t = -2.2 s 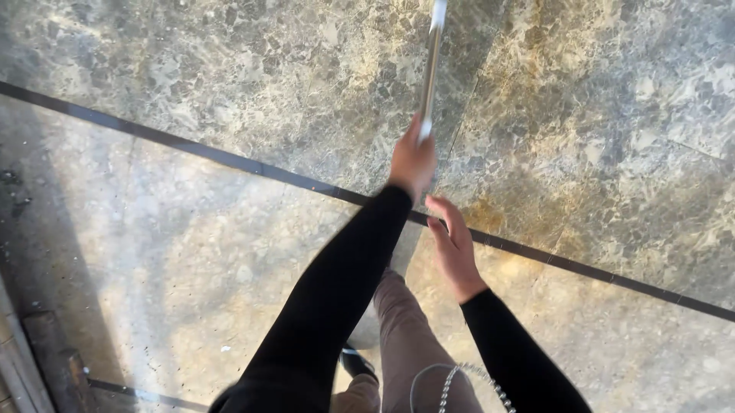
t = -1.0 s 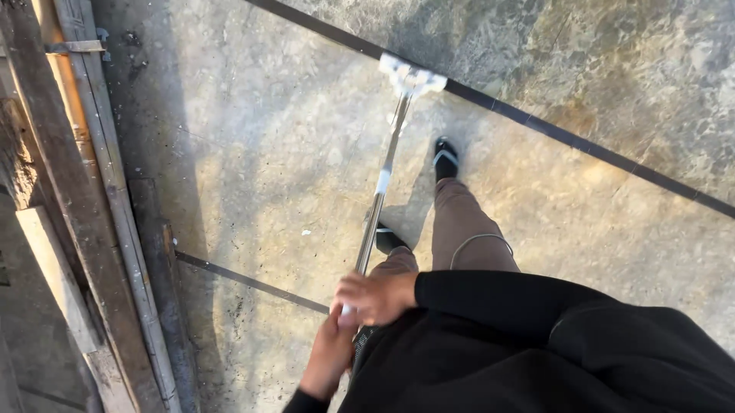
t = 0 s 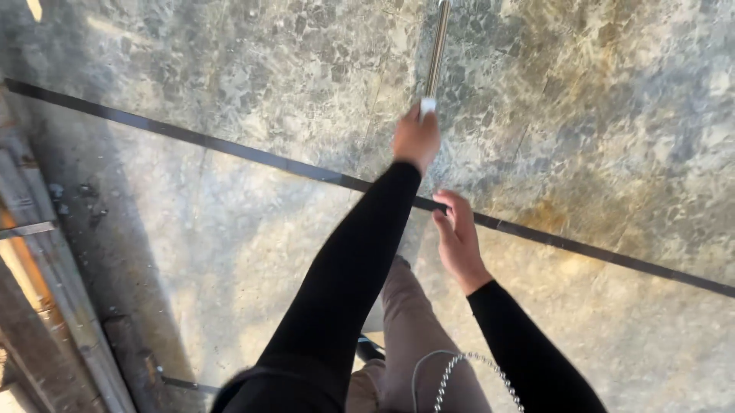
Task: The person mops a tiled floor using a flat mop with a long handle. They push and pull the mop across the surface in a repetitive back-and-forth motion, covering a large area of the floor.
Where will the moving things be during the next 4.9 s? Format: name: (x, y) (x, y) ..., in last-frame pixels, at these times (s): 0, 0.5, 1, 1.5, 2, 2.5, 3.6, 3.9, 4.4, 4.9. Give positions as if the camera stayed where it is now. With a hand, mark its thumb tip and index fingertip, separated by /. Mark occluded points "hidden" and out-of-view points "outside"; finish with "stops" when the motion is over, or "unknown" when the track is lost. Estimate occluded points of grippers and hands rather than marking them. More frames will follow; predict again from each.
white flat mop with long metal handle: (436, 60) (371, 100) (238, 356) (268, 257) (311, 42) (248, 272) (158, 143) (135, 170) (97, 288) outside
left hand: (429, 111)/(429, 100) (353, 226)/(354, 209) outside (262, 401)/(274, 380) (348, 177)/(350, 166) outside (191, 199)/(205, 189) (165, 316)/(177, 304) outside (70, 184)/(98, 186)
right hand: (436, 213)/(434, 195) (353, 221)/(352, 207) outside (248, 372)/(250, 364) (338, 165)/(318, 151) outside (174, 201)/(173, 200) (154, 309)/(139, 305) outside (17, 204)/(25, 201)

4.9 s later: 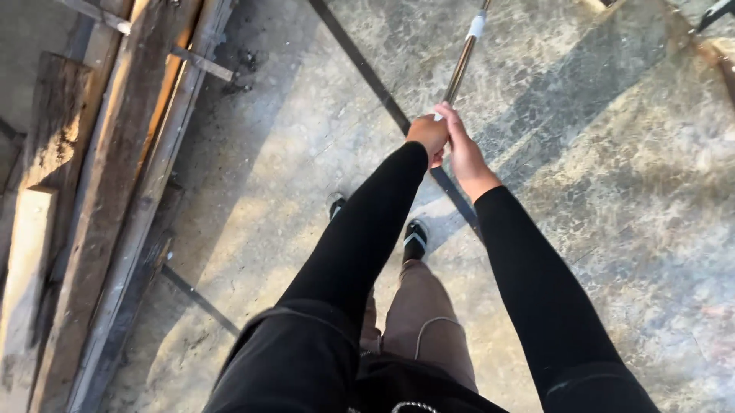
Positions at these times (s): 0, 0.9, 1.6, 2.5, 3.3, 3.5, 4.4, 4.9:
white flat mop with long metal handle: (475, 29) (330, 97) outside outside outside outside (413, 109) (554, 207)
left hand: (446, 119)/(442, 128) (272, 221)/(284, 227) (195, 136)/(215, 146) (186, 15)/(192, 24) outside outside (427, 220)/(420, 223) (500, 284)/(491, 258)
right hand: (449, 120)/(429, 114) (278, 214)/(263, 181) (240, 154)/(216, 131) (212, 18)/outside (313, 86)/(314, 77) (329, 146)/(330, 141) (472, 266)/(469, 230) (491, 332)/(503, 308)

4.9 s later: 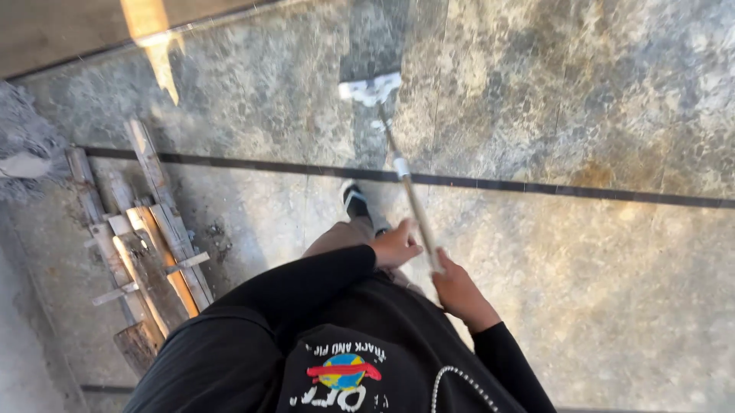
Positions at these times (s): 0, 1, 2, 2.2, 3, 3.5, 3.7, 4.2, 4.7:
white flat mop with long metal handle: (402, 169) (468, 86) (475, 16) (484, 107) (426, 81) (470, 231) (484, 212) (479, 208) (481, 293)
left hand: (420, 241)/(410, 226) (339, 188)/(335, 176) (398, 175)/(393, 160) (389, 161)/(388, 144) (325, 159)/(329, 145) (377, 231)/(378, 220) (416, 248)/(417, 236) (473, 304)/(485, 288) (407, 364)/(417, 346)
right hand: (436, 277)/(438, 252) (515, 174)/(518, 160) (491, 100)/(487, 92) (541, 195)/(531, 188) (462, 170)/(465, 149) (545, 354)/(547, 331) (539, 318)/(538, 297) (520, 298)/(520, 274) (490, 395)/(492, 372)

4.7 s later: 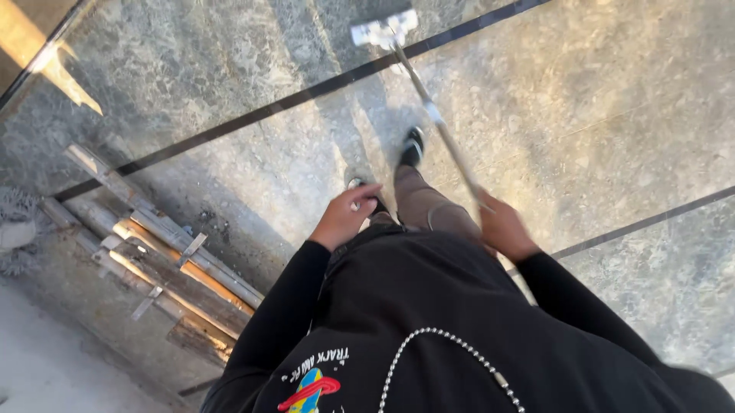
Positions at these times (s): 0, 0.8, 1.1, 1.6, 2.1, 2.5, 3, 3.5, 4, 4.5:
white flat mop with long metal handle: (433, 112) (481, 201) (484, 95) (555, 210) (580, 60) (614, 176) (665, 0) (654, 135) outside (671, 139)
left hand: (374, 204)/(379, 185) (391, 218)/(397, 203) (416, 208)/(422, 192) (444, 202)/(443, 190) (608, 175)/(622, 151) (586, 168)/(586, 155) (631, 65)/(633, 57) outside outside outside
right hand: (482, 207)/(478, 186) (523, 308)/(528, 289) (509, 182)/(514, 165) (595, 309)/(599, 289) (585, 150)/(588, 132) (646, 283)/(649, 266) (653, 105)/(659, 89) (680, 242)/(685, 233) (709, 56)/(715, 49) (676, 237)/(682, 229)

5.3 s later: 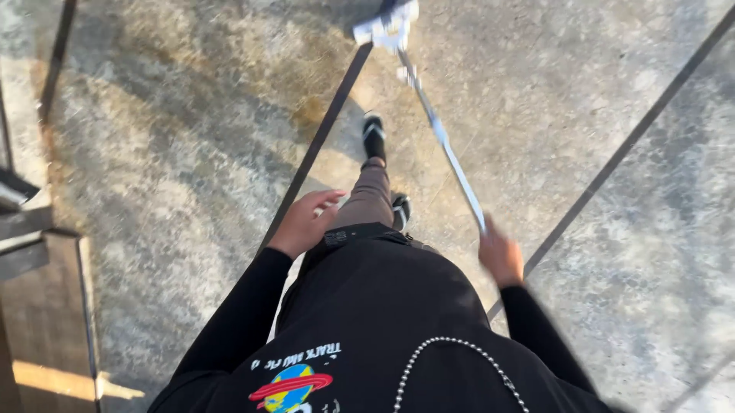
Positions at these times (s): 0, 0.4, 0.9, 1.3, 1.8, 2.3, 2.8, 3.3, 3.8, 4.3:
white flat mop with long metal handle: (441, 133) outside (510, 32) outside outside outside outside outside outside outside
left hand: (335, 211)/(342, 195) (326, 98)/(337, 87) (335, 15)/(341, 9) outside outside outside outside (356, 45)/(339, 48) outside outside
right hand: (483, 236)/(488, 215) (456, 93)/(463, 80) (562, 135)/(567, 118) outside outside outside outside outside outside outside

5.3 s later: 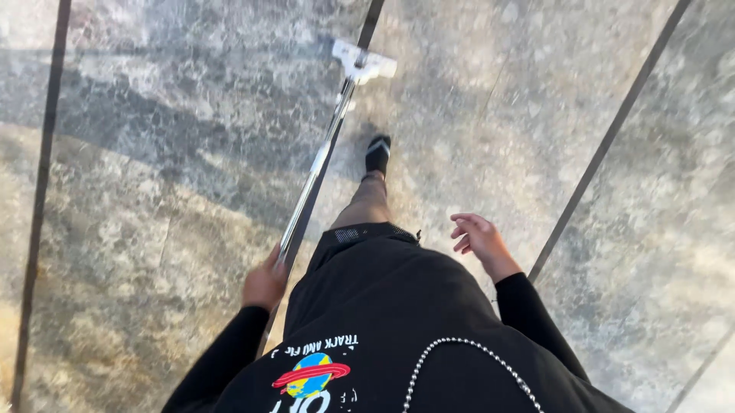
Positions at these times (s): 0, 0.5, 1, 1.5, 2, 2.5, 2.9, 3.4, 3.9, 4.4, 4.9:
white flat mop with long metal handle: (320, 158) outside outside outside outside outside outside outside outside outside outside
left hand: (285, 266)/(279, 246) (321, 92)/(316, 70) outside outside outside outside outside outside outside outside outside
right hand: (463, 222)/(453, 219) (507, 51)/(495, 54) outside outside outside outside outside outside outside outside unknown

